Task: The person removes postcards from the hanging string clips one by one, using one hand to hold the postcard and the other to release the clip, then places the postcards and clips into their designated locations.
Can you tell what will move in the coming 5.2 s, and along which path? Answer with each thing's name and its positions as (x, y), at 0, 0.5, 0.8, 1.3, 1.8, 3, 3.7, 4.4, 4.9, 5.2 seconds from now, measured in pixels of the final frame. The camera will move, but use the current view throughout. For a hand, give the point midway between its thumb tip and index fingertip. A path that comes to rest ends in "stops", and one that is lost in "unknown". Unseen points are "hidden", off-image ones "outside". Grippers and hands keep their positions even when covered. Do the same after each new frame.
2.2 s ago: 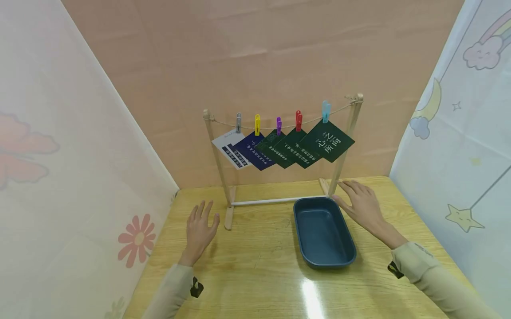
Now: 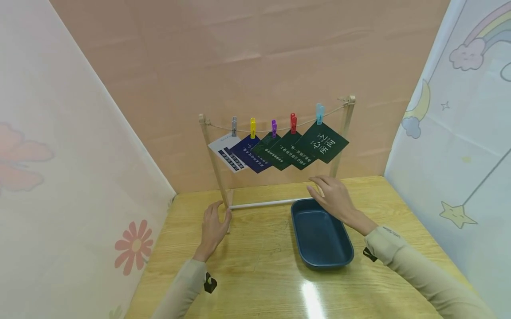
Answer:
left hand: (229, 208) (230, 207) (229, 206) (231, 202) (233, 199) (234, 189) (233, 181) (235, 170) (235, 165) (234, 163)
right hand: (313, 185) (305, 182) (302, 179) (293, 174) (287, 165) (263, 143) (245, 126) (232, 121) stops

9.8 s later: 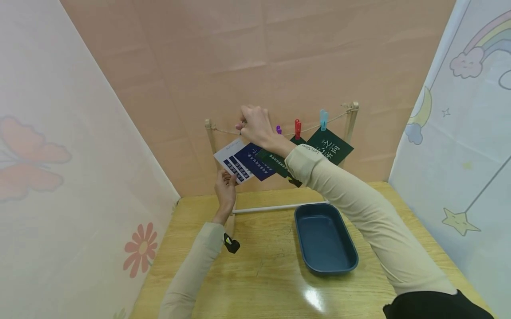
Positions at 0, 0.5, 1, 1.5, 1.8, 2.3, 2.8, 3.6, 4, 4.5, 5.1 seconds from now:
white postcard with navy text: (234, 159) (233, 163) (233, 164) (233, 165) (234, 166) (234, 168) (235, 169) (236, 171) (237, 173) (238, 178) (239, 181)
gray clothespin: (243, 125) (244, 126) (246, 127) (247, 130) (247, 133) (247, 137) (247, 142) (248, 150) (248, 153) (252, 159) (258, 164)
left hand: (236, 173) (233, 176) (233, 176) (233, 178) (233, 180) (234, 181) (234, 182) (235, 184) (234, 185) (236, 189) (237, 192)
right hand: (243, 123) (244, 125) (245, 129) (246, 132) (246, 135) (245, 139) (246, 140) (251, 149) (252, 154) (257, 160) (264, 166)

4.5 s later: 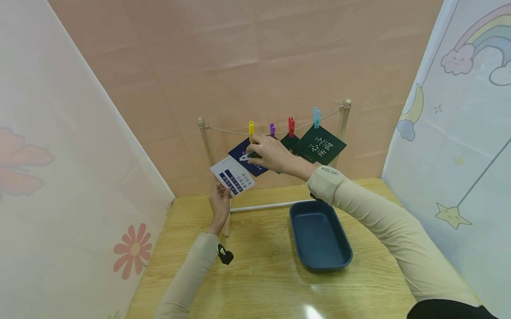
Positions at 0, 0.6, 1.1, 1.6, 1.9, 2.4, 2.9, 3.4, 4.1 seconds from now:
white postcard with navy text: (232, 176) (234, 179) (236, 184) (238, 189) (241, 192) (243, 193) (246, 197) (247, 201) (250, 207)
gray clothespin: (246, 157) (252, 162) (256, 168) (261, 175) (264, 180) (270, 185) (274, 190) (279, 194) (286, 199)
left hand: (230, 187) (231, 191) (233, 196) (235, 200) (237, 203) (240, 204) (241, 208) (241, 212) (244, 217)
right hand: (250, 158) (257, 164) (261, 171) (266, 178) (269, 183) (275, 187) (279, 193) (284, 196) (290, 200)

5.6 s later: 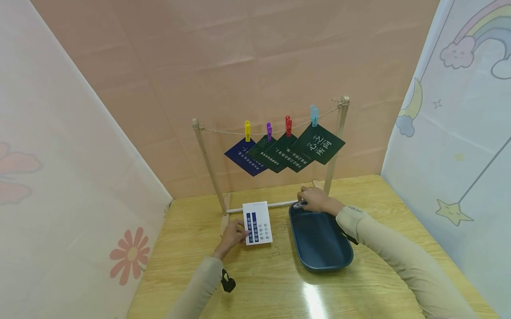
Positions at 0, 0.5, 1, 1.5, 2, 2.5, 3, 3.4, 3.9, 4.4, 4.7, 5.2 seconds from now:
white postcard with navy text: (257, 223) (259, 228) (260, 232) (260, 235) (259, 237) stops
gray clothespin: (299, 205) (304, 210) (304, 214) (306, 215) stops
left hand: (250, 233) (252, 238) (252, 242) (253, 245) (253, 247) (253, 246) (252, 246) (252, 247) (251, 246) (251, 242) (250, 237) (248, 226)
right hand: (306, 206) (311, 213) (314, 217) (314, 218) (315, 219) (315, 218) (314, 219) (316, 218) (317, 217) (314, 213) (312, 209) (310, 203)

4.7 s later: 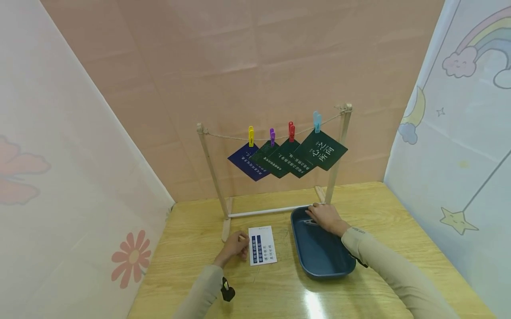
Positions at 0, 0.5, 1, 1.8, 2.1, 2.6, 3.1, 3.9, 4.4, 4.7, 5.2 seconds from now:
left hand: (251, 243) (250, 231) (251, 220) (254, 209) (254, 205) (256, 204) (258, 201) (258, 191) (255, 184) (255, 181) (256, 178)
right hand: (314, 215) (312, 209) (310, 202) (303, 189) (303, 185) (298, 179) (290, 172) (279, 160) (263, 146) (255, 141) (248, 133)

